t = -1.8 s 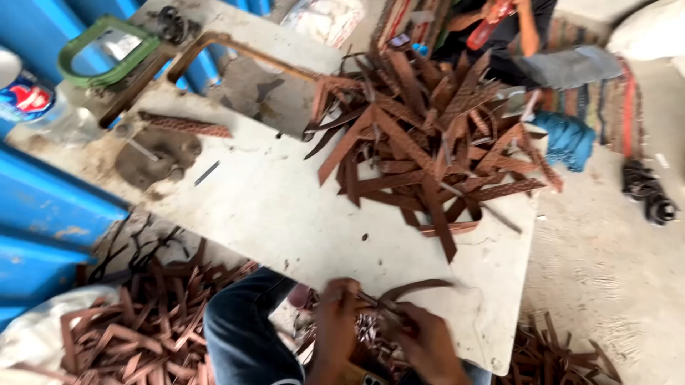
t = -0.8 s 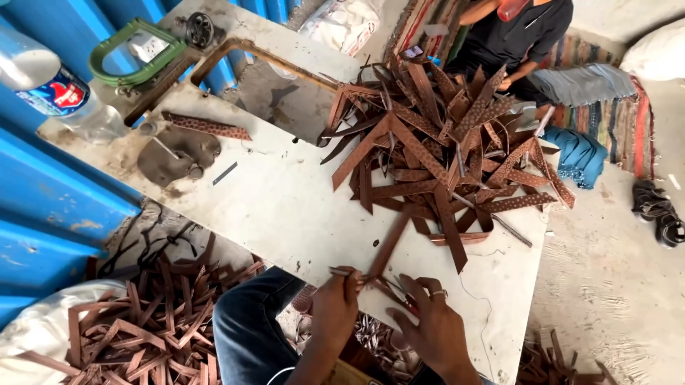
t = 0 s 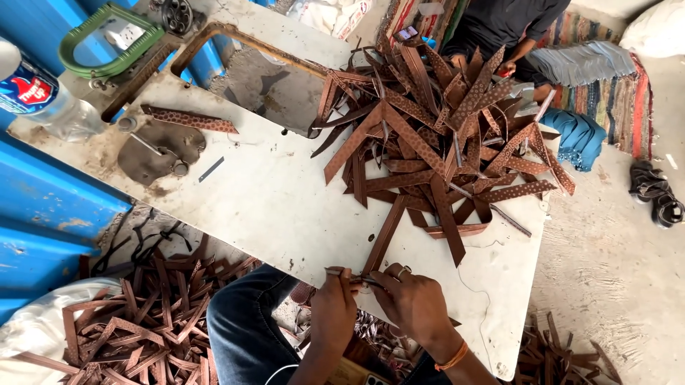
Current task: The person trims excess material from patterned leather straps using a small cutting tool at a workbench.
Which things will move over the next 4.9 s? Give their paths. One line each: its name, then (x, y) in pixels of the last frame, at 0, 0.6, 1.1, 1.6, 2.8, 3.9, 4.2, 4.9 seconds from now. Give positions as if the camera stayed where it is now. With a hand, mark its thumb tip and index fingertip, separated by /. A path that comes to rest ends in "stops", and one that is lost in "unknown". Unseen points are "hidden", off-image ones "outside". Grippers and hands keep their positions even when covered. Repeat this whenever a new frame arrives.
small thread snips: (372, 281) (396, 300) (416, 289) (438, 277) (420, 298) (409, 291) (407, 289) (407, 285)
brown V-shaped leather strap: (367, 275) (386, 287) (291, 319) hidden hidden hidden hidden hidden
brown V-shaped leather strap: (437, 182) (437, 182) (437, 182) (424, 244) (398, 275) stops
left hand: (350, 273)/(350, 282) (303, 274)/(319, 281) (325, 328)/(323, 321) (347, 310)/(350, 310) (379, 305)/(389, 282) (388, 284)/(387, 281) (390, 284)/(388, 283) (386, 278)/(384, 280)
right hand: (377, 288)/(374, 273) (391, 305)/(395, 287) (300, 318)/(294, 288) (436, 272)/(435, 257) (406, 291)/(408, 284) (414, 299)/(415, 286) (413, 297)/(412, 287) (414, 290)/(413, 282)

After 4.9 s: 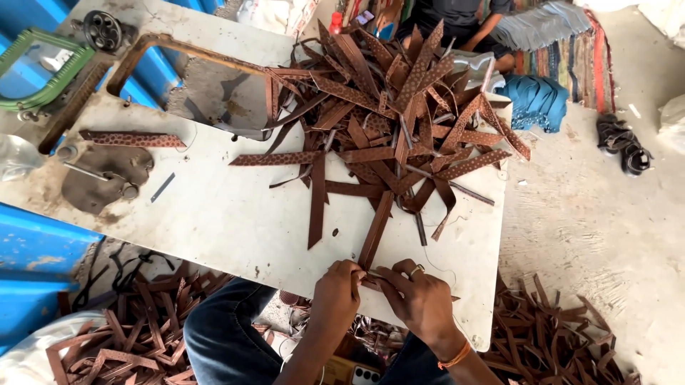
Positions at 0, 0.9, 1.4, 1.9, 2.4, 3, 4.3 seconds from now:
small thread snips: (377, 277) (385, 286) (374, 282) (372, 283) (371, 281) (372, 281) (403, 306)
left hand: (357, 272)/(355, 274) (353, 276)/(355, 278) (354, 278)/(355, 278) (349, 275)/(352, 276) (347, 281)/(351, 276) (358, 285)/(355, 282) (365, 274)/(355, 273)
right hand: (385, 281)/(383, 272) (384, 283)/(382, 279) (386, 289)/(379, 275) (384, 286)/(379, 283) (382, 285)/(376, 275) (378, 287)/(373, 274) (393, 303)/(399, 282)

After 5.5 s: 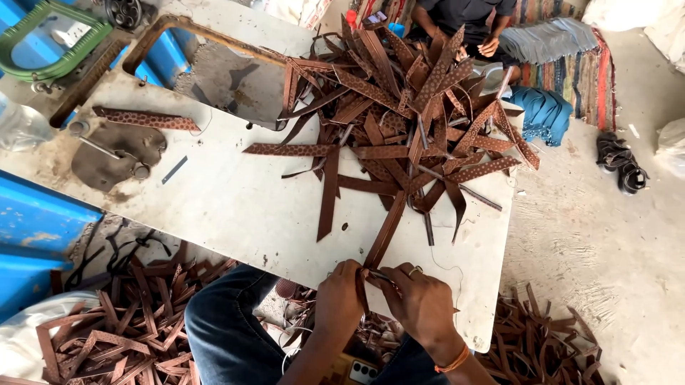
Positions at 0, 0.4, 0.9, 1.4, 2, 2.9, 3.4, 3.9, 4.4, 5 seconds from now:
small thread snips: (381, 277) (381, 274) (386, 283) (381, 277) (378, 276) (439, 287) (443, 299) (401, 292) (393, 294) (372, 276)
brown V-shaped leather strap: (370, 265) (371, 265) (373, 266) (371, 266) (369, 266) (280, 257) (332, 240) (366, 271) stops
left hand: (363, 274)/(357, 274) (363, 281)/(360, 273) (363, 272)/(358, 275) (365, 272)/(357, 277) (359, 271)/(355, 273) (265, 265)/(271, 263) (326, 280)/(332, 253) (346, 289)/(354, 273) (356, 270)/(350, 275) (352, 276)/(348, 273)
right hand: (383, 282)/(385, 275) (380, 279)/(384, 273) (384, 281)/(385, 276) (384, 282)/(383, 274) (383, 278)/(381, 272) (429, 285)/(428, 278) (425, 290)/(428, 276) (398, 298)/(395, 259) (374, 300)/(389, 266) (377, 282)/(376, 271)

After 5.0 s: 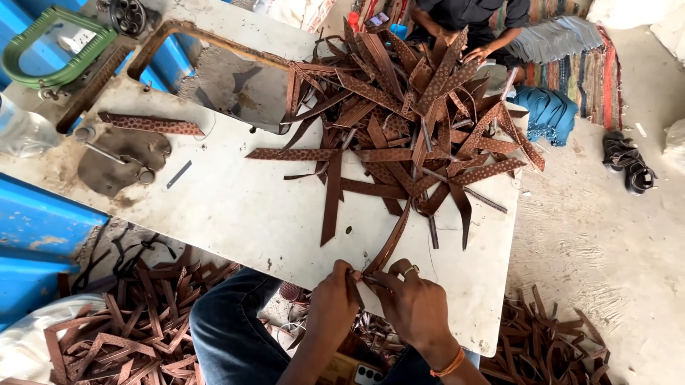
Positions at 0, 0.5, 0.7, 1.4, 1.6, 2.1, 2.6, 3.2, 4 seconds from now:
small thread snips: (374, 280) (373, 279) (380, 284) (378, 281) (374, 277) (411, 298) (334, 314) (419, 286) (409, 281)
brown V-shaped leather strap: (370, 272) (369, 271) (370, 271) (369, 272) (368, 269) (393, 279) (156, 363) hidden hidden
brown V-shaped leather strap: (334, 156) (334, 156) (334, 156) (334, 156) (334, 156) (334, 156) (334, 156) (335, 166) (380, 265)
left hand: (354, 280)/(350, 277) (352, 277)/(349, 275) (353, 277)/(348, 273) (354, 276)/(349, 273) (354, 273)/(348, 275) (288, 266)/(295, 263) unknown
right hand: (379, 287)/(378, 276) (377, 284)/(379, 275) (382, 288)/(381, 279) (378, 284)/(380, 276) (377, 282)/(378, 275) (397, 302)/(405, 283) (310, 321)/(308, 282) (397, 279)/(392, 273) (407, 282)/(411, 263)

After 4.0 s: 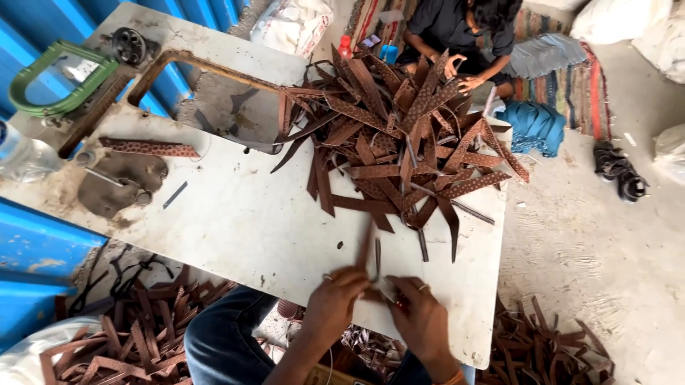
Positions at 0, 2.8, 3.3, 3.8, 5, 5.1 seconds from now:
small thread snips: (392, 295) (380, 311) (383, 305) (387, 299) (372, 302) (372, 302)
brown V-shaped leather strap: (362, 280) (347, 295) (349, 292) (353, 289) stops
right hand: (390, 297)/(393, 277) (366, 303)/(369, 291) (366, 301)/(369, 291) (375, 290)/(375, 285) (380, 308)/(379, 298) (382, 308)/(379, 298)

